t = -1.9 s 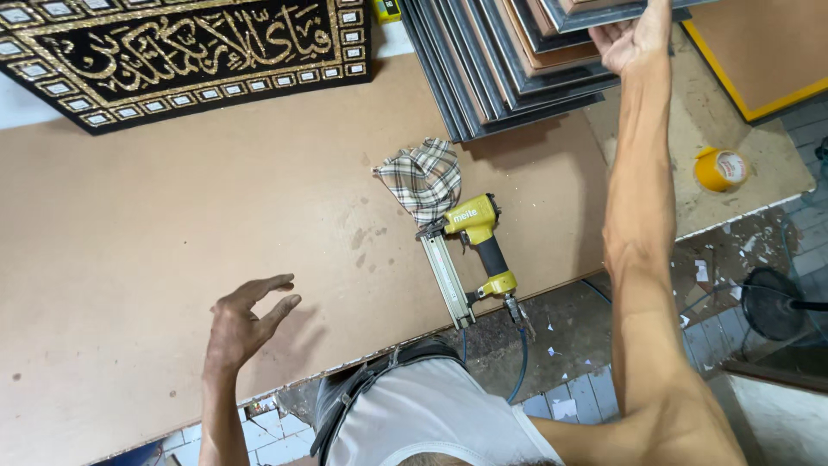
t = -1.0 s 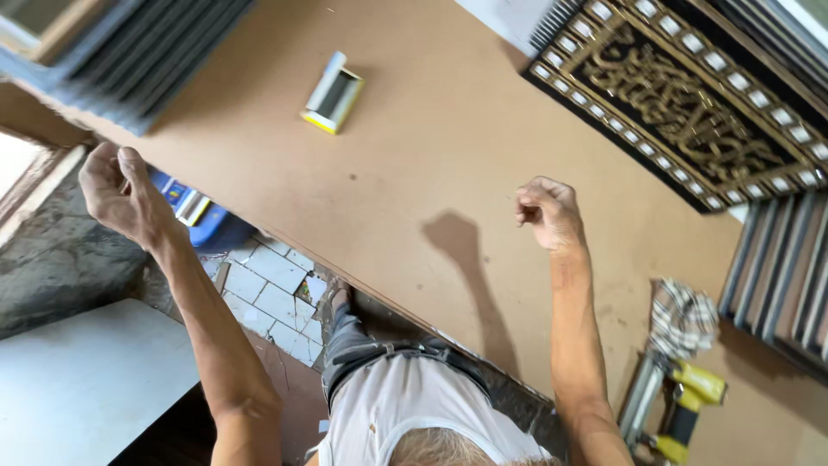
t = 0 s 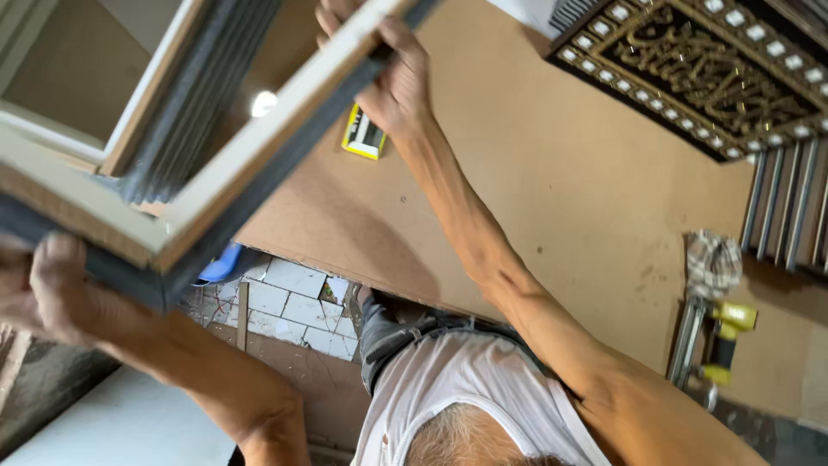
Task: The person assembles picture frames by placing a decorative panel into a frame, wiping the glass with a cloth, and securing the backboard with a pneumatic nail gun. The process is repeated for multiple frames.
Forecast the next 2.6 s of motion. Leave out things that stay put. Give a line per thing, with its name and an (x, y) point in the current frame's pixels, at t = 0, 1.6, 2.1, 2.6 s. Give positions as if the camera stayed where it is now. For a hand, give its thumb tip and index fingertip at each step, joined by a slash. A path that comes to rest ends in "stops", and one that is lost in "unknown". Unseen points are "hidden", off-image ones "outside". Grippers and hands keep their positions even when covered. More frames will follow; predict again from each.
picture frame with glass: (142, 91) (559, 245) (567, 237) (567, 237)
plaid cloth: (712, 263) (675, 288) (675, 288) (584, 261)
left hand: (114, 218)/(72, 204) (416, 186)/(411, 164) (418, 190)/(418, 159) (421, 190)/(417, 158)
right hand: (386, 9)/outside (713, 287)/(713, 279) (672, 280)/(673, 276) (565, 262)/(605, 245)

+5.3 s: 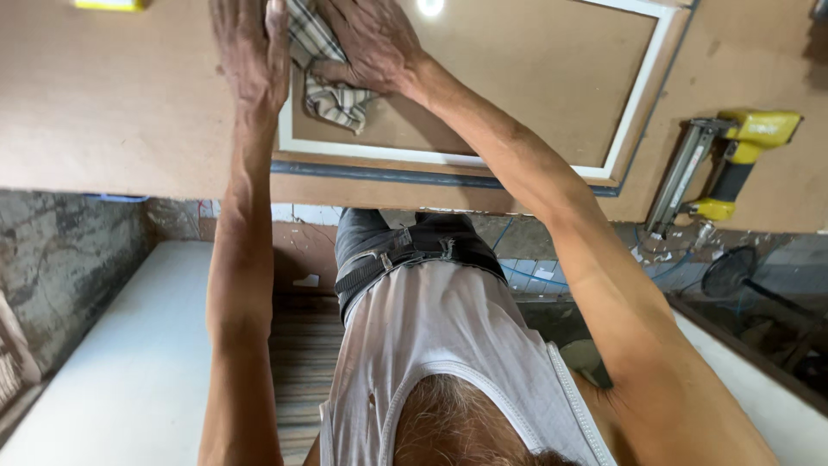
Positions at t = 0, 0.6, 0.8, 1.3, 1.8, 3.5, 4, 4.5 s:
plaid cloth: hidden (504, 74) (349, 56) (371, 115) (549, 141) outside stops

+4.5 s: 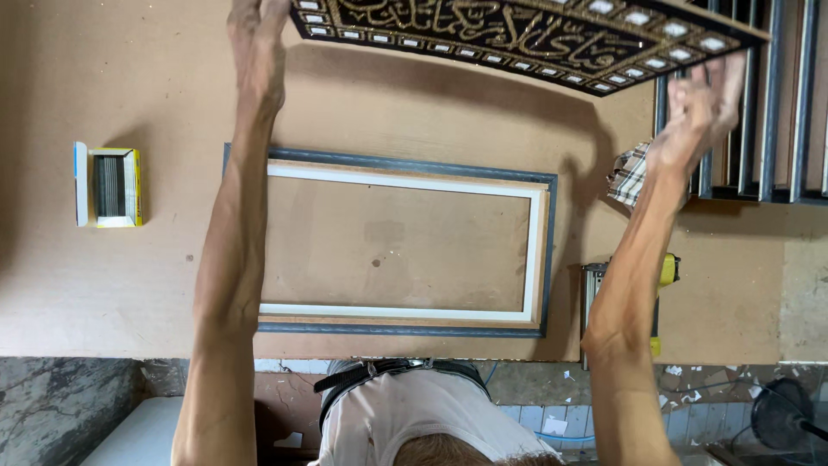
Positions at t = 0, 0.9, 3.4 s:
black and gold calligraphy panel: (517, 32) (401, 207) (379, 235)
left hand: (262, 8)/outside (245, 240)/(229, 212) (272, 327)/(219, 281)
right hand: (684, 86)/(733, 43) (565, 247)/(572, 211) (526, 227)/(537, 201)

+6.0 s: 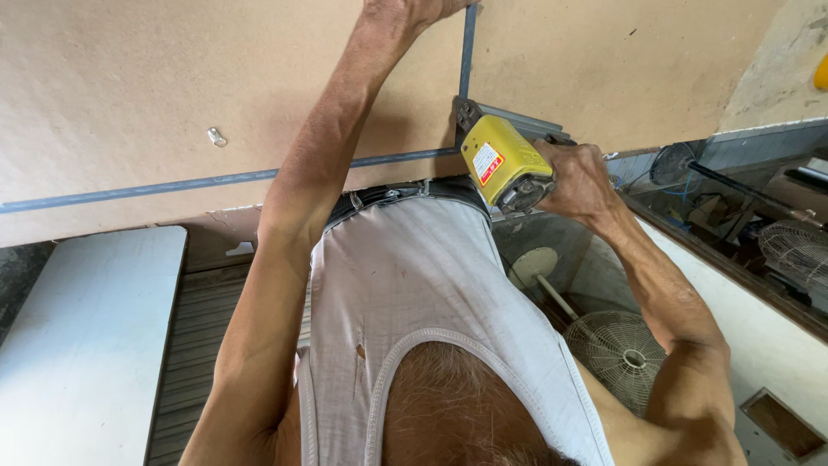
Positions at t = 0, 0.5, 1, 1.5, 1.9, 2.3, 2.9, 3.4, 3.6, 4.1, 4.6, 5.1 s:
yellow pneumatic nail gun: (507, 155) (509, 155) (535, 47) (534, 38) (535, 37) (563, 2) outside outside outside outside outside outside
right hand: (518, 187)/(528, 150) (523, 188)/(529, 150) (540, 89)/(557, 30) (545, 81)/(556, 24) (548, 79)/(561, 38) (556, 53)/(549, 9) outside outside outside outside outside outside

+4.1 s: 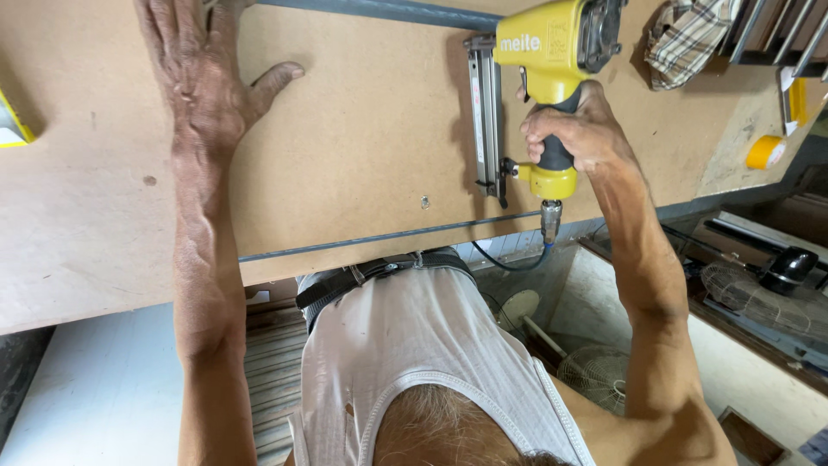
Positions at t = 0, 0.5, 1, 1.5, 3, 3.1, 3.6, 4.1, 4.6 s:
yellow pneumatic nail gun: (541, 97) (356, 66) (352, 58) (267, 99) (264, 223) (287, 225) (373, 245) (436, 243) (476, 256)
left hand: (295, 82)/outside (298, 71)/outside (311, 66)/outside (263, 138)/(195, 96) (266, 220)/(223, 201) (266, 219)/(224, 199) (273, 247)/(274, 221) (293, 234)/(289, 217) (394, 227)/(406, 207)
right hand: (527, 129)/(521, 99) (393, 107)/(378, 68) (384, 96)/(370, 60) (327, 130)/(297, 95) (317, 249)/(295, 212) (335, 253)/(309, 215) (401, 274)/(388, 250) (450, 271)/(449, 262) (477, 278)/(475, 264)

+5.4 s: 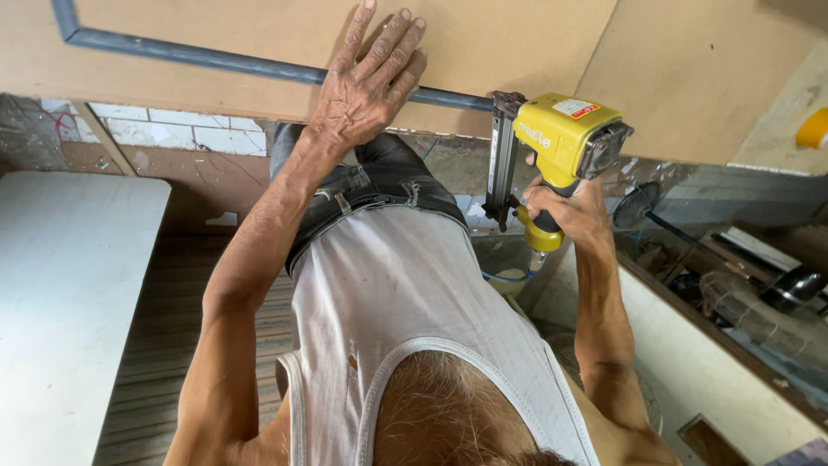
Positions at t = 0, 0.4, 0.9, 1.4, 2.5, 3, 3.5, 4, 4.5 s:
picture frame with glass: (356, 23) (356, 23) (356, 23) (356, 23) (356, 23) (356, 23) outside (435, 10) outside
black and gold calligraphy panel: (356, 23) (356, 23) (356, 23) (356, 23) (356, 23) (356, 23) outside outside outside
yellow pneumatic nail gun: (554, 153) (567, 160) (566, 158) (630, 132) (812, 120) stops
left hand: (402, 81)/(416, 60) (468, 97)/(487, 77) (465, 94)/(481, 77) (460, 96)/(483, 70) outside outside outside outside outside
right hand: (532, 194)/(532, 162) (544, 199)/(547, 169) (541, 197)/(546, 168) (618, 153)/(616, 126) outside outside outside (711, 107)/(702, 51) (555, 47)/(602, 2)

